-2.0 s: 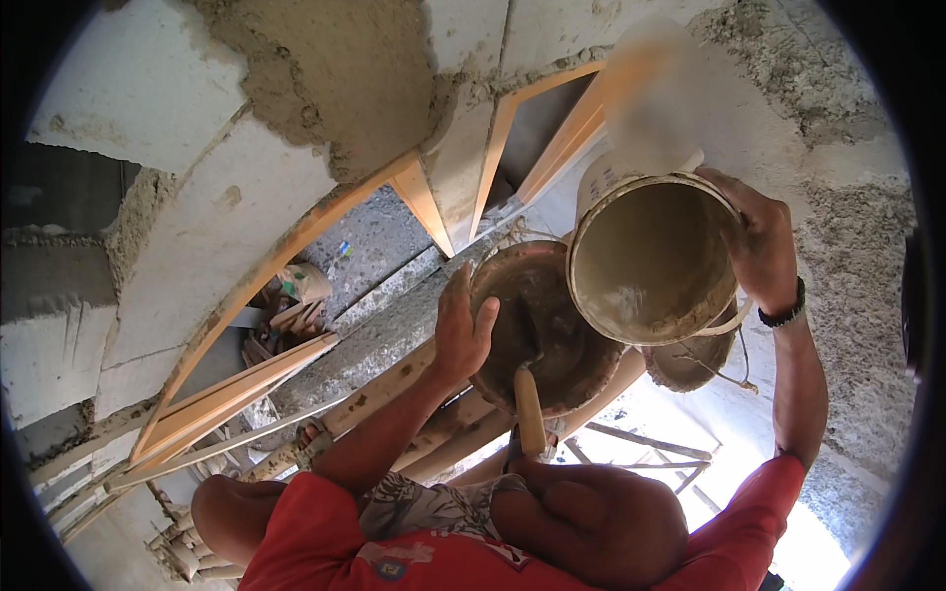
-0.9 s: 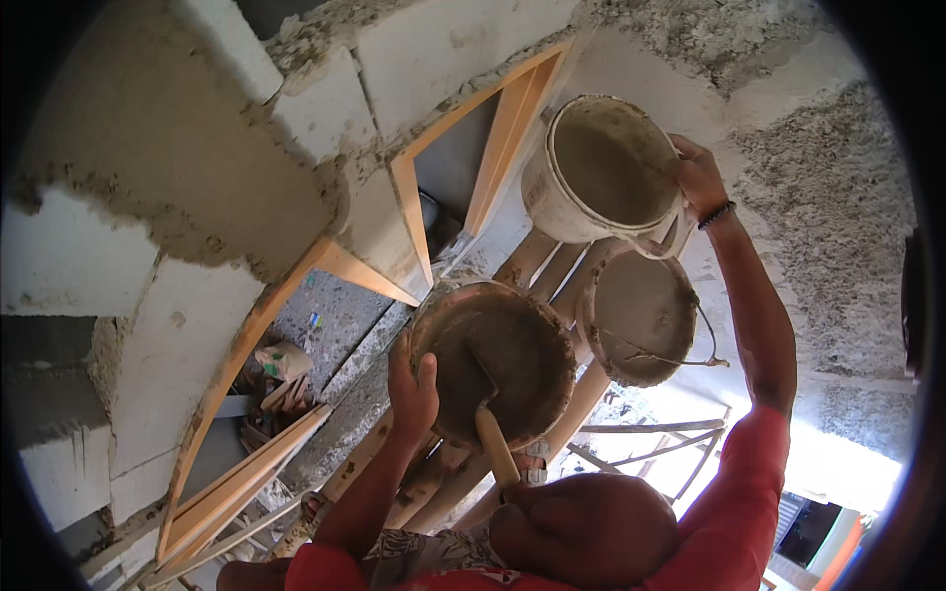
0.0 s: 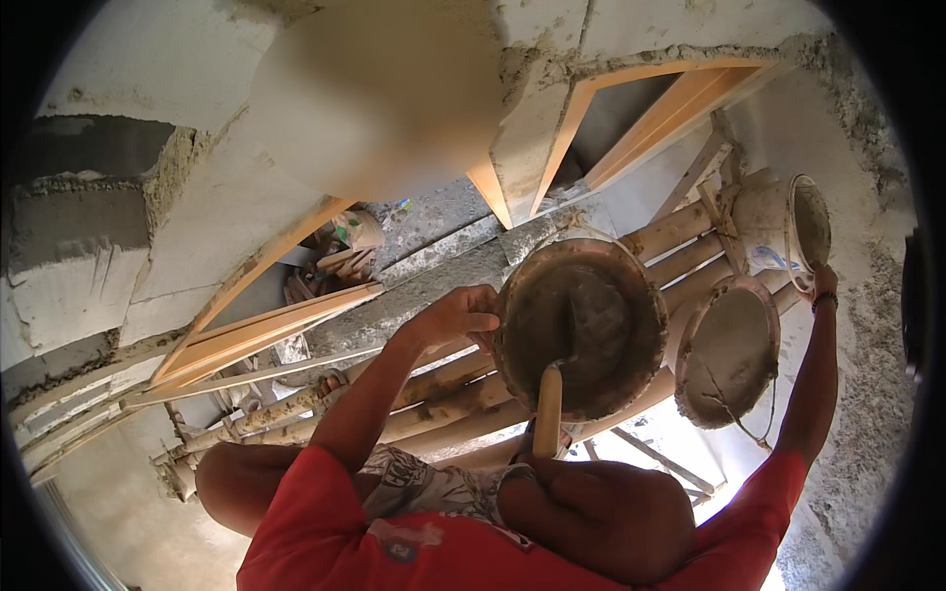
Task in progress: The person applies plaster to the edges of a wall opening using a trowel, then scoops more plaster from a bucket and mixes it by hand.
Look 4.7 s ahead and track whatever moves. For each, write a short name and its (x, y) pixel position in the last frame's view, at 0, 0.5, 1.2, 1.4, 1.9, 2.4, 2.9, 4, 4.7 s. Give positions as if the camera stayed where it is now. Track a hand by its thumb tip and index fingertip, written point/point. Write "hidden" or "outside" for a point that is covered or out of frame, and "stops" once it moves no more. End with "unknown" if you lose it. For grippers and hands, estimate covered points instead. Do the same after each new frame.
wooden-handled trowel: (553, 372) (553, 372) (637, 289) (614, 278) (562, 300) (607, 357) (616, 314) (582, 397) (577, 407)
dark mortar-caked mixing bucket: (579, 331) (586, 319) (592, 329) (589, 333) (565, 337) (567, 336) (560, 336) stops
left hand: (504, 320)/(506, 312) (507, 316)/(512, 309) (537, 323)/(550, 283) (532, 329)/(549, 292) (516, 310)/(540, 271) (514, 314)/(533, 274) (516, 320)/(533, 281) (507, 329)/(520, 289) (504, 329)/(518, 289)
right hand: (825, 262)/(828, 266) (571, 395)/(592, 383) (655, 329)/(662, 318) (626, 319)/(632, 317) (579, 349)/(587, 349) (622, 382)/(628, 365) (631, 357)/(637, 352) (586, 435)/(592, 427) (578, 430)/(588, 439)

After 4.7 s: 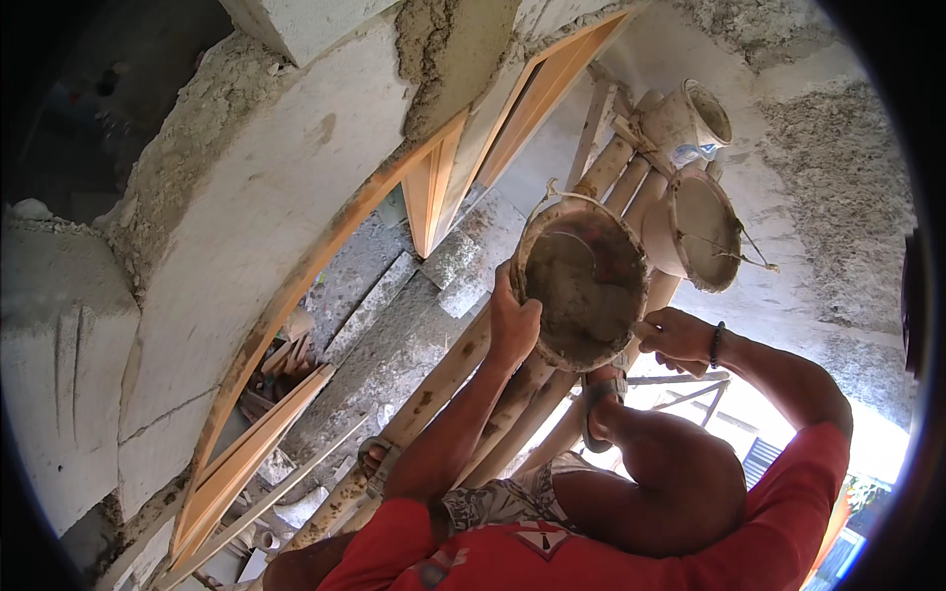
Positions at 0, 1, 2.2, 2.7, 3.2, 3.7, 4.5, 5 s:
wooden-handled trowel: (630, 327) (610, 292) (602, 307) (613, 246) (594, 298) (590, 271) (572, 244) (608, 274)
right hand: (642, 343)/(652, 347) (622, 315)/(625, 294) (617, 321)/(627, 319) (623, 274)/(627, 267) (617, 314)/(624, 313) (605, 285)/(609, 281) (584, 266)/(594, 258) (616, 293)/(633, 293)

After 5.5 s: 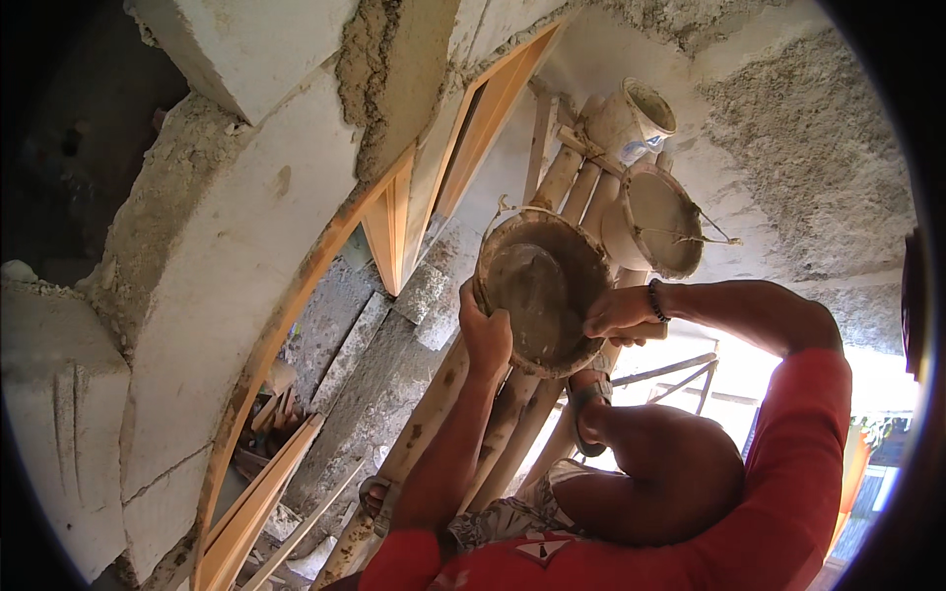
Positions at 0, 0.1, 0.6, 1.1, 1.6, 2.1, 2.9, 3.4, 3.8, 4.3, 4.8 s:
wooden-handled trowel: (585, 328) (570, 331) (586, 267) (565, 305) (565, 278) (573, 297) (539, 276) (555, 243) (540, 242) (577, 305) (568, 295)
left hand: (501, 313)/(487, 276) (503, 313)/(489, 276) (501, 311)/(489, 274) (500, 314)/(489, 277) (499, 311)/(489, 274) (498, 311)/(487, 274) (494, 305)/(484, 273) (496, 297)/(484, 272) stops
right hand: (584, 334)/(599, 340) (572, 329)/(583, 340) (598, 281)/(600, 273) (583, 312)/(585, 306) (586, 292)/(587, 288) (595, 310)/(597, 305) (554, 298)/(563, 296) (574, 258)/(582, 252) (554, 269)/(564, 263) (577, 318)/(590, 318) (571, 292)/(578, 298)

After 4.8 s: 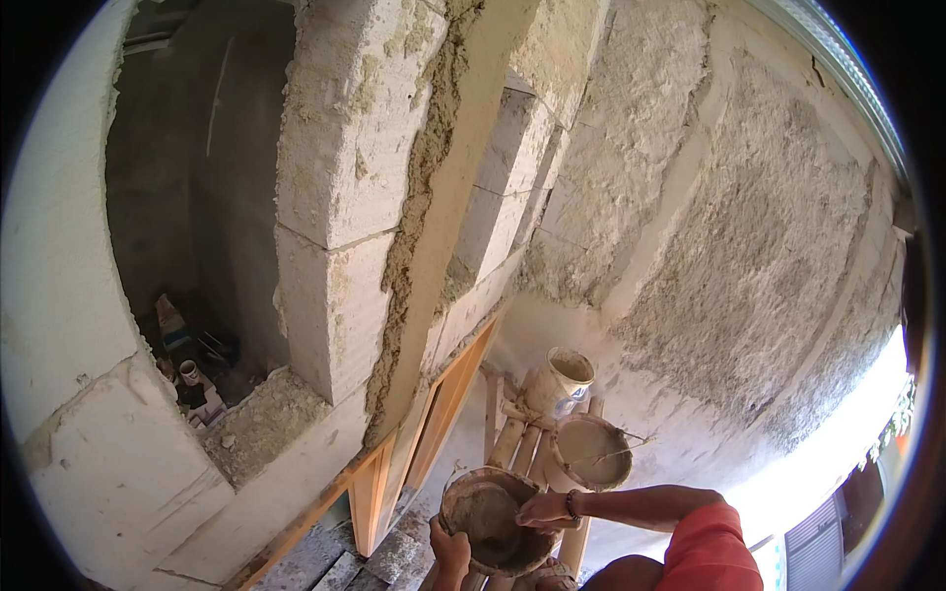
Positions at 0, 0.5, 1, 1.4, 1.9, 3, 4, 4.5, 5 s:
wooden-handled trowel: (516, 526) (501, 512) (496, 517) (508, 487) (510, 502) (524, 504) (506, 541) (489, 509) (489, 504)
right hand: (518, 523)/(525, 526) (518, 526)/(519, 521) (523, 525)/(523, 522) (533, 497)/(535, 496) (534, 511)/(538, 505) (540, 521)/(540, 513) (526, 552)/(526, 549) (504, 517)/(509, 514) (521, 520)/(508, 517)

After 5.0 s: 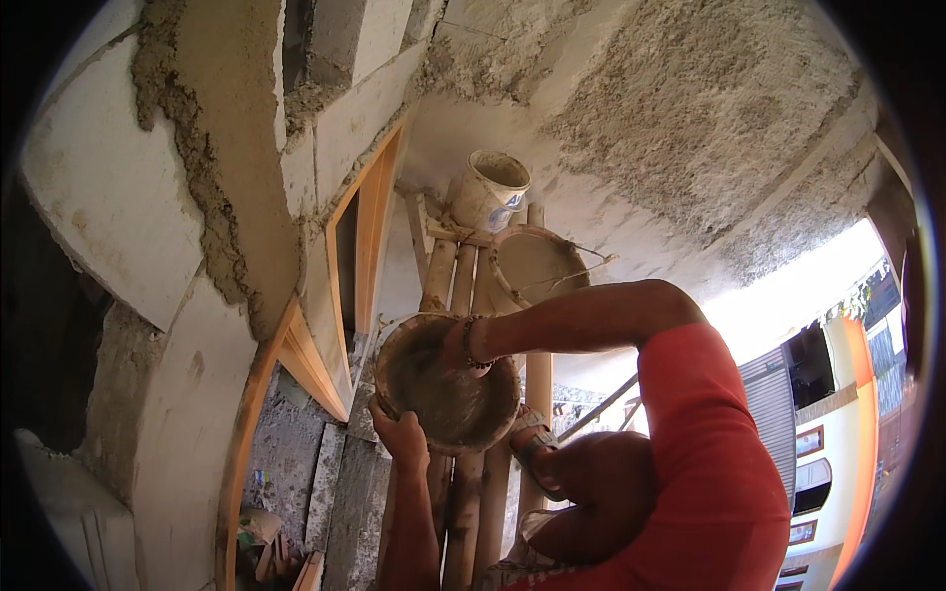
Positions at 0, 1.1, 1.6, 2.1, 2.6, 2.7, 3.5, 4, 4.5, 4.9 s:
wooden-handled trowel: (438, 355) (473, 345) (484, 386) (473, 335) (469, 348) (470, 351) (477, 354) (469, 397) (464, 383) (457, 342)
right hand: (478, 369)/(462, 365) (492, 367)/(494, 360) (506, 398)/(505, 391) (489, 347)/(495, 344) (488, 360)/(485, 353) (490, 362)/(488, 355) (491, 373)/(494, 362) (495, 408)/(495, 401) (487, 398)/(486, 395) (473, 354)/(476, 349)

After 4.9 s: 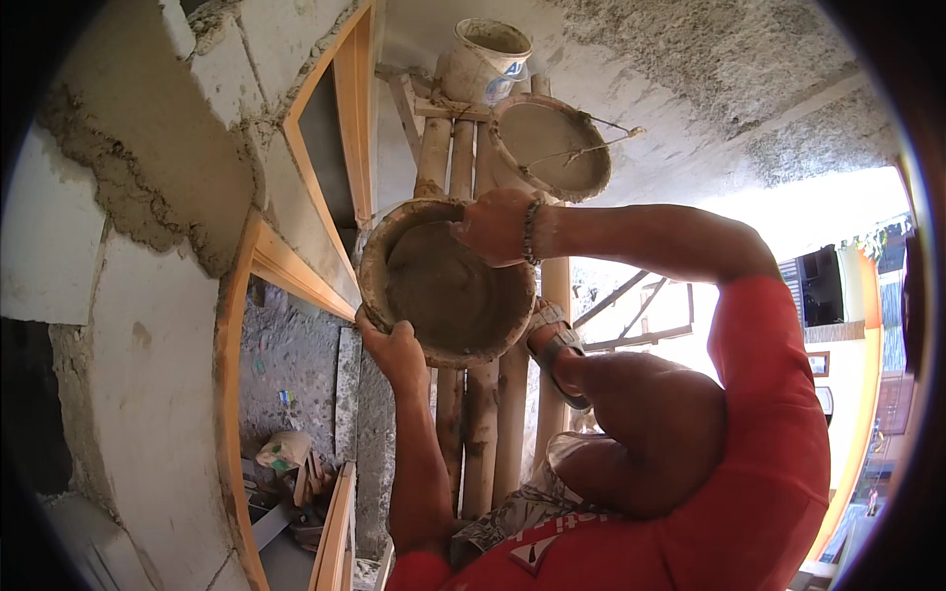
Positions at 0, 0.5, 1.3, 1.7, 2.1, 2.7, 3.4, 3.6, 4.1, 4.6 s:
wooden-handled trowel: (451, 232) (465, 262) (430, 241) (461, 259) (480, 275) (492, 286) (451, 256) (460, 299) (435, 242) (481, 239)
right hand: (472, 245)/(475, 238) (484, 270)/(475, 262) (459, 244)/(463, 236) (488, 265)/(486, 254) (495, 280)/(503, 276) (517, 279)/(516, 270) (473, 262)/(479, 260) (490, 300)/(496, 295) (459, 258)/(463, 251) (492, 248)/(495, 234)

